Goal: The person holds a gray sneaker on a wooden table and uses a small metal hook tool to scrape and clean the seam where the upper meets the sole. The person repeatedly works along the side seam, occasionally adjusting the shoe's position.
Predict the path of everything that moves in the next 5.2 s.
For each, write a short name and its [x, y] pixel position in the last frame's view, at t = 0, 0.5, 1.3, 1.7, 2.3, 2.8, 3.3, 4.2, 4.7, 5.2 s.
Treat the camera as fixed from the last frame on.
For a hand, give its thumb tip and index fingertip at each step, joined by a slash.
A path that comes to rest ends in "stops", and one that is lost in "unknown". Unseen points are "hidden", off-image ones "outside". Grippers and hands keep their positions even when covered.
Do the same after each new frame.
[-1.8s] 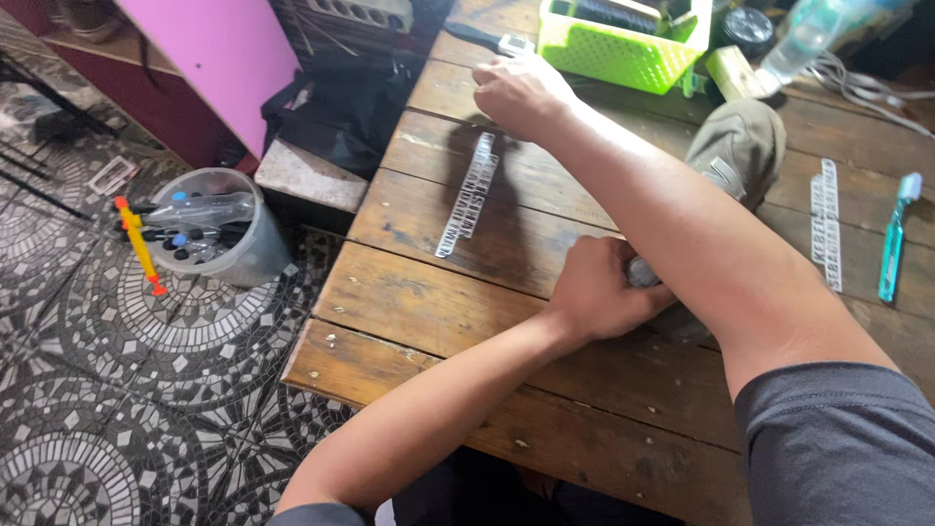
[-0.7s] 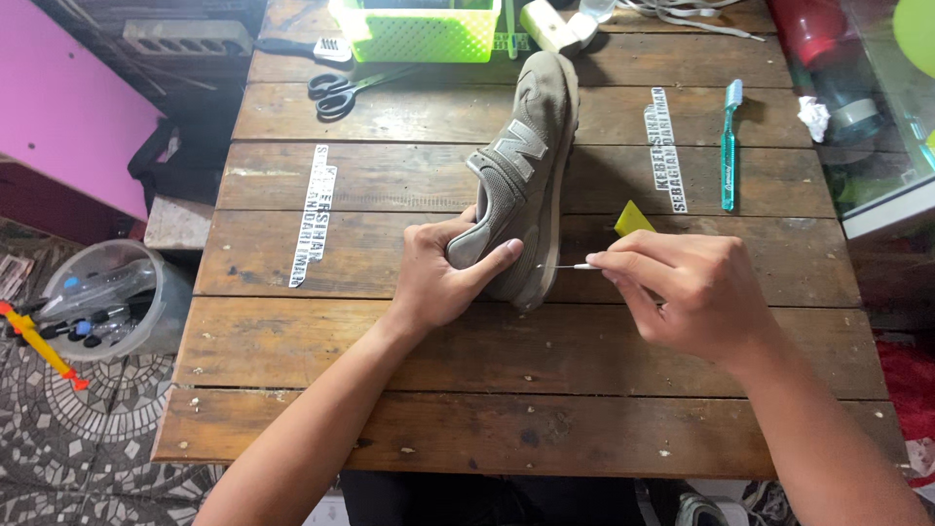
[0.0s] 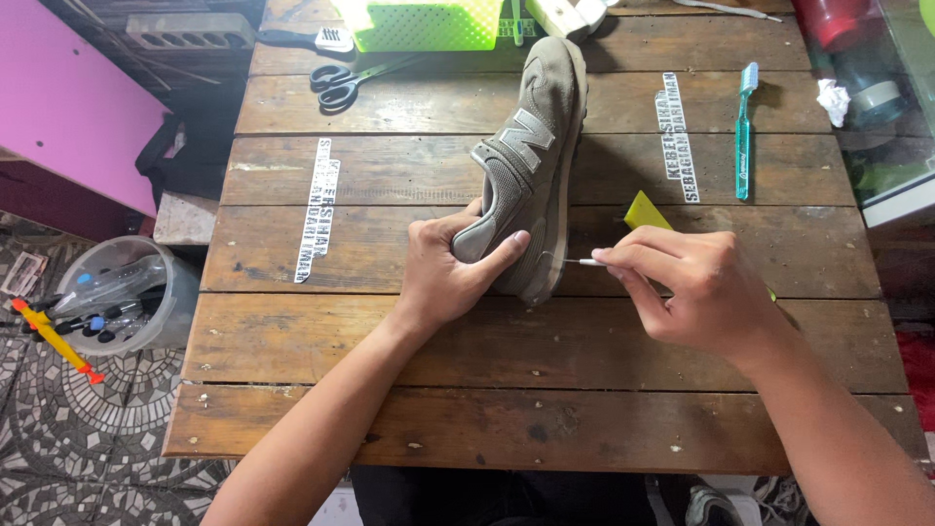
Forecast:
left hand: [524, 235]/[481, 257] [523, 235]/[465, 262] [523, 236]/[464, 261] [524, 236]/[462, 259] [524, 235]/[458, 260] [522, 237]/[460, 260] stops
right hand: [616, 260]/[598, 258] [622, 260]/[602, 262] [617, 261]/[599, 260] [619, 252]/[602, 251] [617, 250]/[598, 249] [616, 255]/[598, 254] [616, 254]/[599, 258] [620, 262]/[596, 261] [644, 272]/[596, 262] [649, 279]/[594, 265]

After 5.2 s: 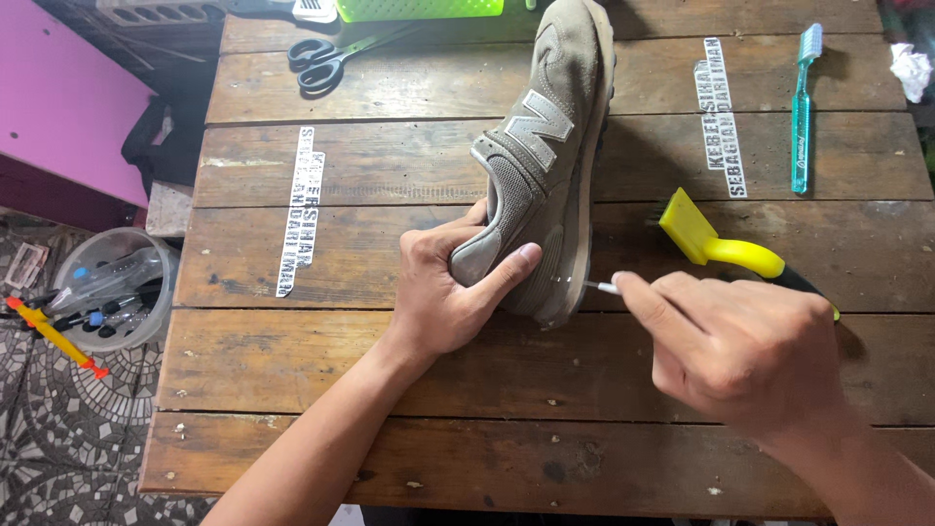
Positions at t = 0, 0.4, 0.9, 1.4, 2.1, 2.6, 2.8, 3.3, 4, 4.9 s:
gray sneaker: [548, 161] [548, 158] [548, 158] [544, 159] [577, 194] stops
small metal hook tool: [611, 288] [616, 278] [609, 290] [605, 284] [643, 241] [606, 262] [605, 260] [597, 278] [596, 297] [619, 270]
right hand: [693, 303]/[624, 284] [692, 287]/[629, 273] [681, 289]/[621, 284] [668, 281]/[617, 279] [662, 247]/[651, 247] [636, 257]/[610, 258] [641, 259]/[611, 257] [635, 270]/[602, 275] [659, 304]/[609, 290] [670, 273]/[627, 269]

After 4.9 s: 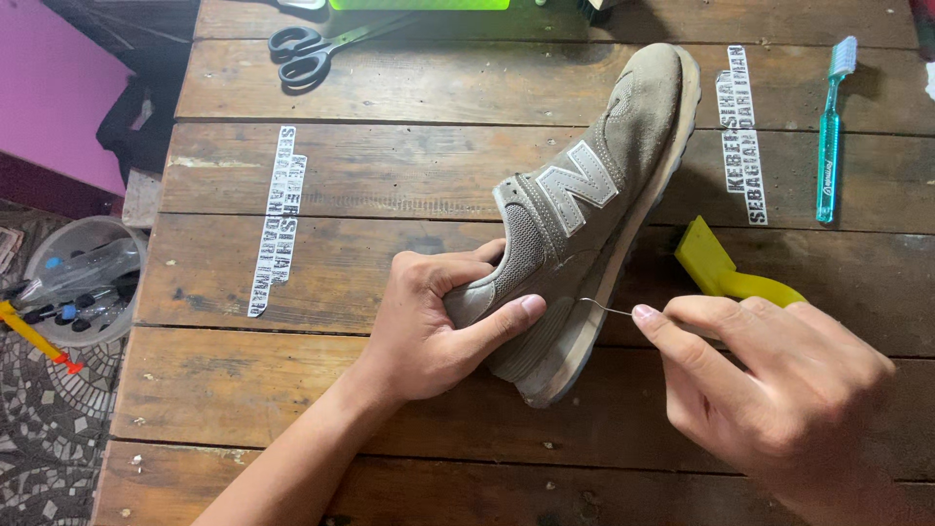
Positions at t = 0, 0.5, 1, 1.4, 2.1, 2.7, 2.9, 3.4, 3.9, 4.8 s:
small metal hook tool: [631, 314] [630, 321] [624, 326] [629, 313] [626, 323] [629, 314] [638, 293] [669, 262] [661, 260] [673, 252]
right hand: [690, 322]/[640, 313] [692, 328]/[636, 323] [680, 329]/[630, 324] [685, 311]/[634, 315] [695, 320]/[632, 323] [684, 311]/[635, 316] [701, 295]/[644, 299] [695, 256]/[675, 275] [683, 256]/[672, 271] [710, 261]/[680, 260]

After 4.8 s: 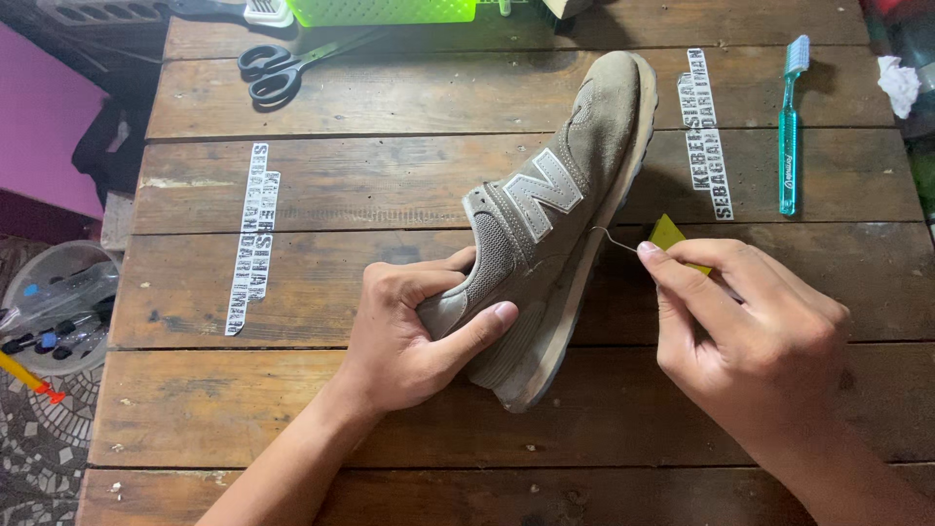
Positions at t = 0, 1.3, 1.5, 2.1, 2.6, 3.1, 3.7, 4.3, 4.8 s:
small metal hook tool: [637, 251] [621, 283] [623, 287] [614, 308] [611, 293] [605, 306] [609, 317] [650, 250] [641, 253]
right hand: [672, 258]/[643, 258] [668, 303]/[627, 284] [667, 304]/[629, 286] [667, 325]/[620, 308] [671, 313]/[616, 295] [664, 333]/[611, 310] [665, 336]/[613, 321] [703, 267]/[655, 253] [701, 276]/[645, 259]

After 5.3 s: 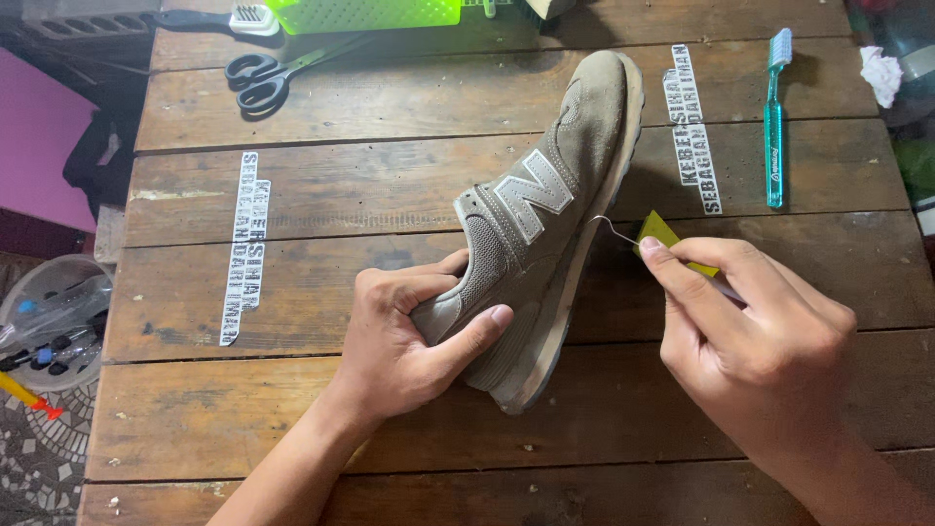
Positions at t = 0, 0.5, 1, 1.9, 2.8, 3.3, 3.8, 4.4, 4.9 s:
small metal hook tool: [638, 244] [637, 243] [636, 242] [633, 243] [632, 247] [628, 255] [616, 277] [606, 289] [606, 284]
right hand: [692, 259]/[645, 250] [691, 260]/[643, 250] [680, 250]/[642, 247] [669, 254]/[641, 249] [678, 266]/[638, 255] [675, 274]/[635, 263] [675, 308]/[622, 280] [671, 335]/[616, 292] [677, 344]/[620, 285]

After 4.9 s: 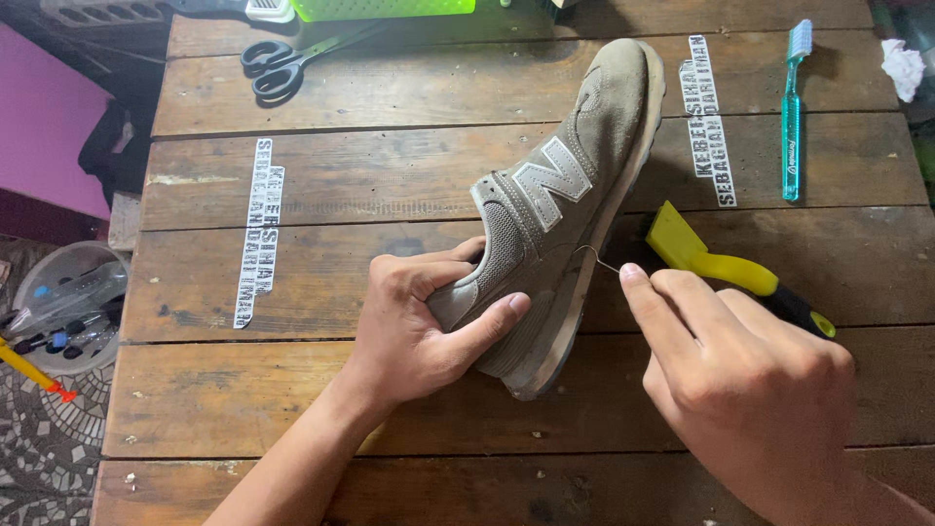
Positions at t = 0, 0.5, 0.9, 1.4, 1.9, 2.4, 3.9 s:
small metal hook tool: [619, 272] [608, 305] [615, 313] [651, 285] [627, 289] [634, 329] [662, 236]
right hand: [690, 332]/[633, 272] [679, 342]/[627, 308] [698, 347]/[629, 314] [705, 289]/[661, 286] [691, 331]/[639, 291] [718, 362]/[649, 328] [709, 249]/[674, 245]

